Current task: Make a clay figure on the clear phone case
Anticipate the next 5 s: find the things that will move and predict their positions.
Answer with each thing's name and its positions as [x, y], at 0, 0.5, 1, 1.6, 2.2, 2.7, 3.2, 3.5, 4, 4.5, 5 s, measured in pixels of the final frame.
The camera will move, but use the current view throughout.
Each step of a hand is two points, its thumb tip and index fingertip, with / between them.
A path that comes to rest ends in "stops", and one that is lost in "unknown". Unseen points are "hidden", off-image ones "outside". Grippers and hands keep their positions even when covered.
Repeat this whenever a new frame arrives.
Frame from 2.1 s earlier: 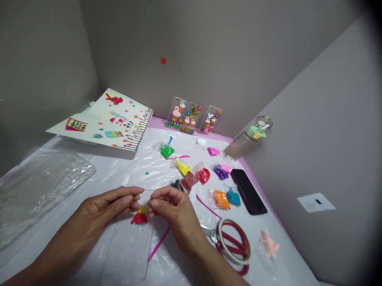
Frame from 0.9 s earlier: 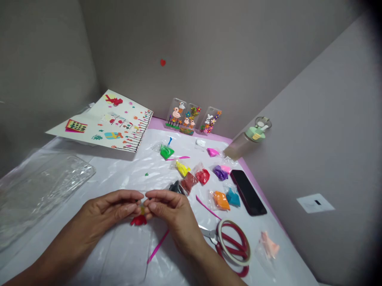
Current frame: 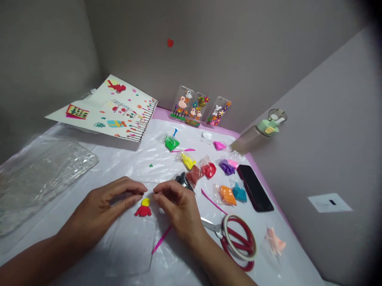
left hand: [144, 196]/[147, 195] [141, 197]/[146, 201] [141, 197]/[147, 200] [142, 197]/[149, 200] [142, 197]/[150, 198] [142, 198]/[152, 198] [142, 199]/[155, 197] [142, 196]/[149, 195] [141, 194]/[147, 198] stops
right hand: [153, 196]/[151, 194] [152, 199]/[146, 198] [154, 196]/[145, 199] [154, 197]/[149, 200] [154, 196]/[148, 199] [154, 197]/[148, 200] [154, 196]/[150, 198] [155, 196]/[149, 199] [152, 200]/[143, 202] stops

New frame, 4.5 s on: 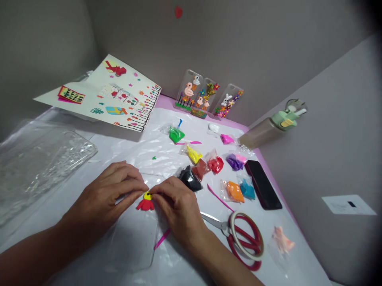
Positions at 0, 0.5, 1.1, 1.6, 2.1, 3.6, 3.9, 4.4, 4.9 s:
left hand: [143, 190]/[149, 194] [142, 190]/[149, 194] [143, 189]/[150, 193] [142, 190]/[149, 194] [147, 192]/[148, 195] [141, 191]/[144, 191] [136, 193]/[140, 192] stops

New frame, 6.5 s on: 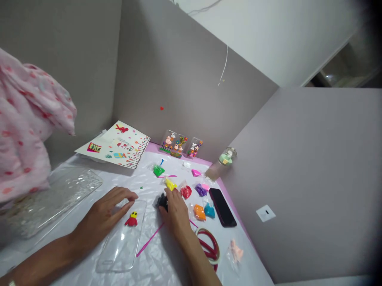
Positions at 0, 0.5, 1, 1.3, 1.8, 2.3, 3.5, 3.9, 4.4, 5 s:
black clay in clear plastic packet: [162, 202] [149, 210] [146, 211] [146, 210] [146, 211] [146, 214] [167, 202] [168, 205] stops
left hand: [134, 203]/[136, 201] [136, 208]/[141, 209] [139, 207]/[141, 209] [140, 205]/[143, 206] [139, 206]/[137, 216] [138, 213]/[136, 212] [138, 198]/[134, 206] [144, 213]/[140, 222] [142, 217]/[144, 211] [138, 218]/[142, 217]
right hand: [163, 208]/[163, 190] [151, 216]/[145, 205] [150, 215]/[144, 206] [151, 210]/[143, 204] [153, 211]/[145, 204] [149, 216]/[142, 208] [170, 202]/[163, 193] [139, 219]/[139, 218] [146, 215]/[142, 221] [141, 215]/[139, 221]

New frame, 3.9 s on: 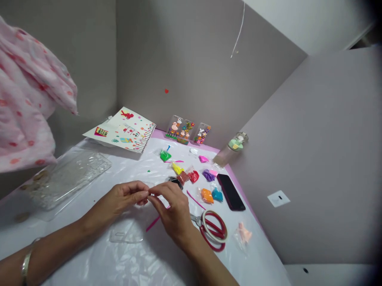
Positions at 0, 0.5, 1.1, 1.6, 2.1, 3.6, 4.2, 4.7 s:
left hand: [151, 191]/[148, 200] [149, 195]/[151, 189] [145, 196]/[150, 195] [144, 196]/[149, 197] [146, 180]/[144, 183] [144, 176]/[134, 195] [144, 177]/[130, 199] [147, 185]/[145, 190]
right hand: [147, 197]/[146, 195] [153, 194]/[150, 199] [148, 192]/[147, 198] [147, 197]/[148, 199] [154, 190]/[148, 197] [156, 186]/[158, 194] [153, 189]/[156, 195] [156, 185]/[151, 195]

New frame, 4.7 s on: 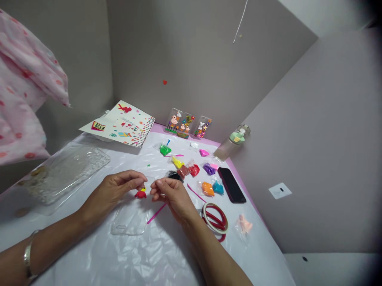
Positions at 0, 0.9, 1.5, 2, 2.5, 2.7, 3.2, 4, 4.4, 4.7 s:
right hand: [155, 179]/[151, 189] [148, 187]/[145, 185] [151, 186]/[143, 179] [150, 189]/[142, 180] [152, 186]/[145, 180] [152, 187]/[144, 180] [151, 188]/[145, 180] [153, 185]/[148, 190] [152, 184]/[147, 185] [151, 183]/[147, 183]

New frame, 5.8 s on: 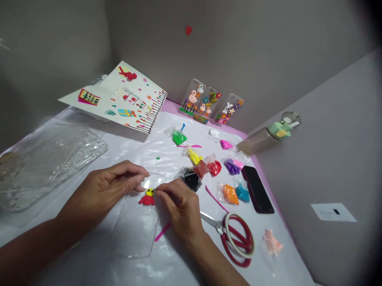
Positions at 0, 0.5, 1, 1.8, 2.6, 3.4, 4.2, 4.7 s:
left hand: [148, 179]/[146, 178] [144, 176]/[142, 177] [146, 176]/[144, 178] [146, 177]/[145, 179] [147, 180]/[145, 182] [147, 180]/[146, 178] [153, 184]/[148, 191] [154, 185]/[147, 193]

